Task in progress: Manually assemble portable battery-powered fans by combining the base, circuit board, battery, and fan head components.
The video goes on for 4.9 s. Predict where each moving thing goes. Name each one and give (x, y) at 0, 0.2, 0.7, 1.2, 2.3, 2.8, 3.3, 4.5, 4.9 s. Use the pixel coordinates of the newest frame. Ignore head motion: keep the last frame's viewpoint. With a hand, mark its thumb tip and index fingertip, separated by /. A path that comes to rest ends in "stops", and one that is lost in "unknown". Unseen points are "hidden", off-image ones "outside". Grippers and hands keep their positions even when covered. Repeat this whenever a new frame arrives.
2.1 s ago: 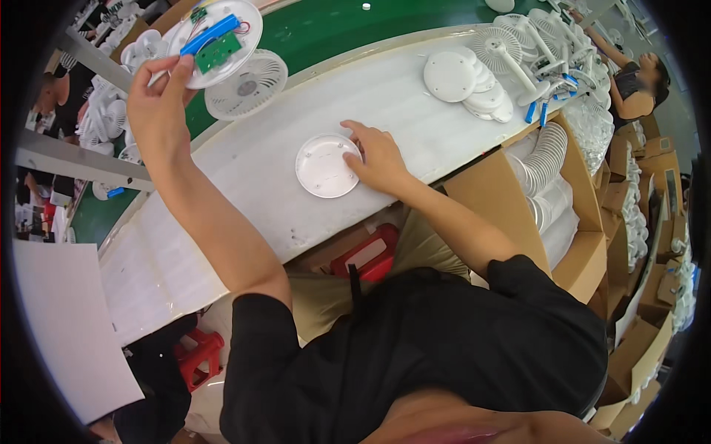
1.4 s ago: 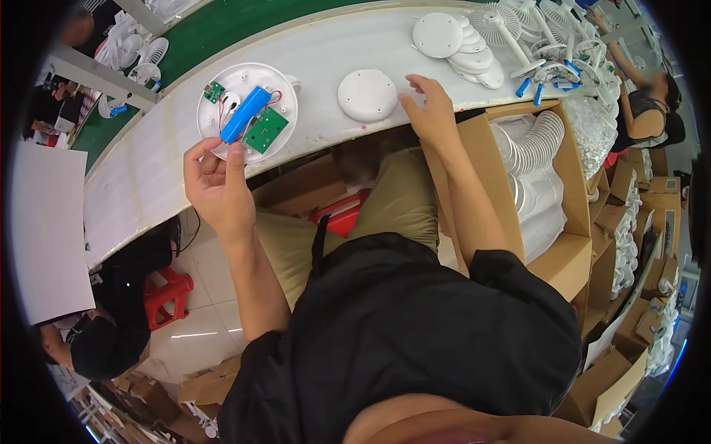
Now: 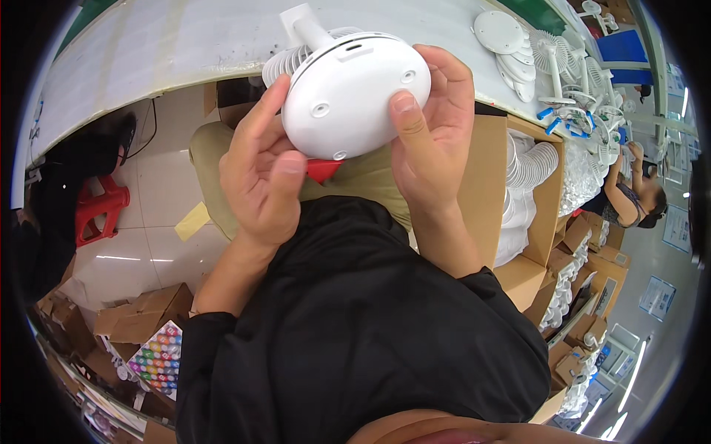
white portable fan: (331, 61) (316, 78) (331, 93) (323, 112) (318, 138) (305, 151) (293, 158) (300, 154) (306, 148)
round white base cover: (355, 98) (343, 115) (338, 154) (327, 171) (257, 164) (251, 185) (232, 175) (241, 192) (248, 201)
left hand: (303, 145)/(272, 81) (296, 169)/(251, 103) (282, 201)/(239, 127) (272, 195)/(253, 141) (189, 84)/(244, 101) (189, 95)/(242, 114) (173, 107)/(243, 112) (155, 178)/(252, 175) (151, 132)/(246, 168)
right hand: (393, 99)/(413, 46) (376, 126)/(405, 63) (378, 170)/(414, 90) (330, 186)/(320, 100) (282, 194)/(260, 79) (269, 197)/(245, 117) (267, 220)/(241, 138) (261, 242)/(230, 117) (258, 224)/(243, 111)

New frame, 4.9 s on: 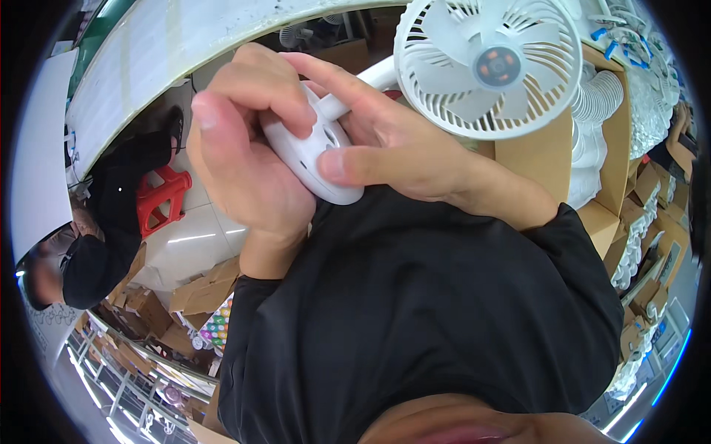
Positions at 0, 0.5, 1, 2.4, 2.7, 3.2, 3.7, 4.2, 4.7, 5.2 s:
white portable fan: (350, 94) (343, 88) (373, 91) outside outside hidden hidden hidden hidden hidden
round white base cover: (300, 158) (275, 147) (309, 178) outside outside outside stops
white portable fan: hidden hidden hidden outside outside outside outside outside outside (324, 2)
blue cylindrical battery: hidden hidden hidden outside outside outside outside outside (364, 20) (364, 68)
left hand: (186, 115)/(294, 126) (154, 96)/(264, 76) (191, 107)/(304, 93) outside outside outside outside outside (234, 10)/outside (345, 23)/(335, 11)
right hand: (317, 179)/(288, 72) (302, 174)/(278, 51) (339, 209)/(301, 52) outside outside outside outside outside outside (392, 6)/(361, 6)

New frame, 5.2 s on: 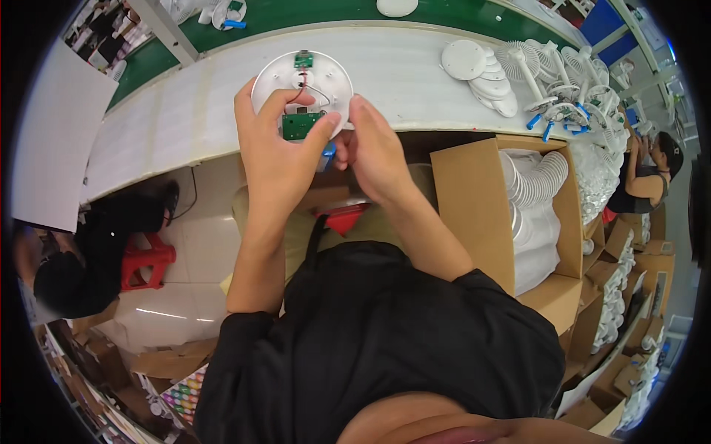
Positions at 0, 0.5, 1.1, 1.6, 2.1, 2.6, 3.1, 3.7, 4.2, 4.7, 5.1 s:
white portable fan: (302, 97) (292, 113) (284, 126) (312, 94) (328, 107) (321, 106) (305, 108) (294, 104) (289, 112) (289, 113) (306, 112)
round white base cover: (463, 59) (463, 59) (463, 59) (463, 59) (463, 59) (463, 59) (463, 59) (437, 58) (425, 42) (436, 96) (365, 144)
blue cylindrical battery: (327, 155) (329, 161) (332, 168) (347, 137) (386, 91) (323, 113) (302, 113) (277, 109) (277, 119) (276, 121) (308, 126)
left hand: (315, 116)/(310, 107) (284, 116)/(284, 105) (267, 128)/(266, 113) (281, 114)/(275, 102) (304, 132)/(296, 121) (304, 123)/(295, 121) (274, 124)/(271, 122) (242, 125)/(242, 110) (240, 132)/(226, 101) (242, 138)/(229, 108) (268, 141)/(254, 110)
right hand: (352, 106)/(330, 106) (304, 101)/(293, 85) (287, 106)/(273, 90) (379, 142)/(373, 142) (377, 116)/(383, 100) (359, 105)/(348, 85) (355, 115)/(348, 84) (433, 69)/(443, 53) (428, 63)/(435, 44) (445, 108)/(454, 85) (389, 152)/(397, 101)

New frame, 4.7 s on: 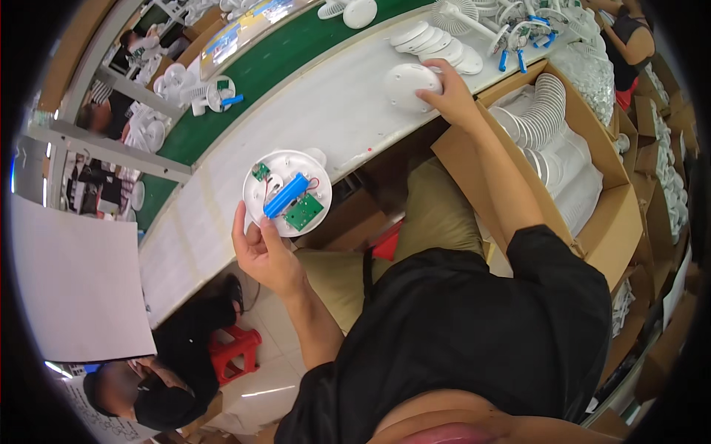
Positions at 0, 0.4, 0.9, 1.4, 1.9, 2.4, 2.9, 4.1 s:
white portable fan: (287, 193) (307, 185) (292, 188) (295, 191) (293, 197) (310, 201) (316, 209) (333, 252)
round white base cover: (412, 88) (345, 189) (290, 204) (289, 209) (288, 214) (305, 219) (302, 229) (291, 285)
blue cylindrical battery: (286, 195) (312, 188) hidden hidden hidden hidden hidden hidden
left hand: (266, 222)/(243, 204) (287, 216)/(262, 197) (296, 236)/(268, 216) (306, 254)/(267, 235) (298, 262)/(263, 242) (318, 252)/(297, 227) (287, 237)/(306, 225) (229, 261)/(262, 242)
right hand: (426, 94)/(422, 68) (383, 181)/(365, 132) (325, 192)/(315, 150) (325, 216)/(310, 162) (318, 223)/(293, 182) (334, 225)/(311, 193) (335, 233)/(313, 209) (348, 289)/(305, 229)

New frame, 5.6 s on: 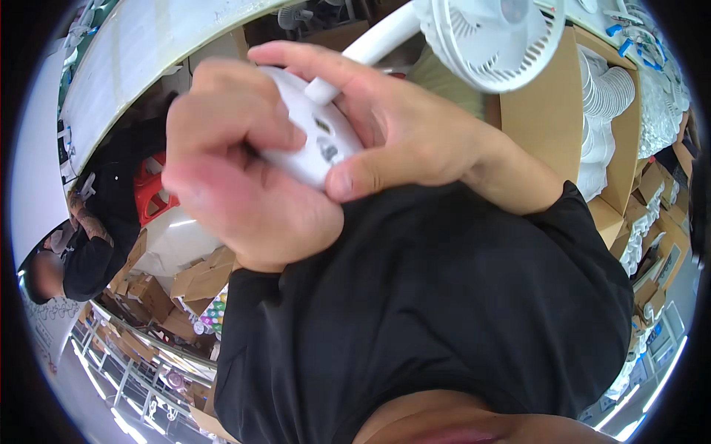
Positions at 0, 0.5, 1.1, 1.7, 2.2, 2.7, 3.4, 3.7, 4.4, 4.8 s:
white portable fan: (339, 80) (327, 113) (316, 116) (288, 94) (170, 166) (122, 307) outside outside hidden hidden
round white base cover: (291, 144) (300, 190) (283, 186) (223, 182) (208, 230) (149, 292) (304, 3) outside hidden hidden
left hand: (172, 170)/(291, 135) (163, 121)/(283, 126) (160, 101)/(274, 80) (147, 126)/(288, 63) (192, 173)/(309, 121) (141, 209)/(254, 137) outside outside outside outside
right hand: (325, 195)/(274, 74) (324, 189)/(266, 83) (324, 173)/(281, 50) (337, 198)/(280, 36) (342, 195)/(283, 63) (339, 224)/(260, 84) (341, 46)/outside outside unknown

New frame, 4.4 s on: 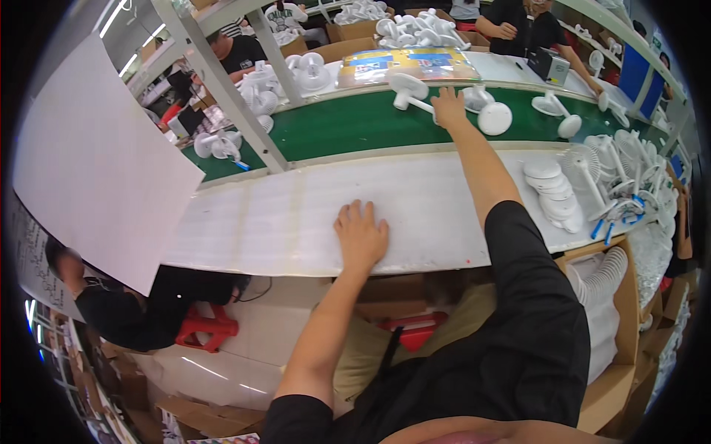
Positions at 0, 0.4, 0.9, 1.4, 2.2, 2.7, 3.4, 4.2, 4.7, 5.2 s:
white portable fan: (425, 102) (436, 122) (490, 273) (467, 313) (466, 328) (473, 322) (517, 302) (515, 318) (505, 296) (496, 279)
blue cylindrical battery: (430, 139) (427, 144) (480, 288) (471, 306) (452, 339) (465, 336) (518, 297) (502, 289) (493, 275) (489, 268)
left hand: (378, 220)/(366, 205) (376, 220)/(364, 205) (389, 247)/(386, 230) (450, 296)/(444, 283) (448, 283)/(445, 272) (445, 286)/(446, 281) (480, 279)/(478, 274) (483, 277)/(473, 275) (470, 267)/(456, 263) (462, 269)/(449, 257)
right hand: (436, 102)/(432, 94) (438, 110)/(434, 110) (492, 226)/(488, 214) (480, 279)/(474, 259) (463, 278)/(456, 270) (466, 264)/(462, 255) (525, 285)/(521, 279) (507, 269)/(508, 257) (497, 266)/(499, 246) (500, 269)/(500, 263)

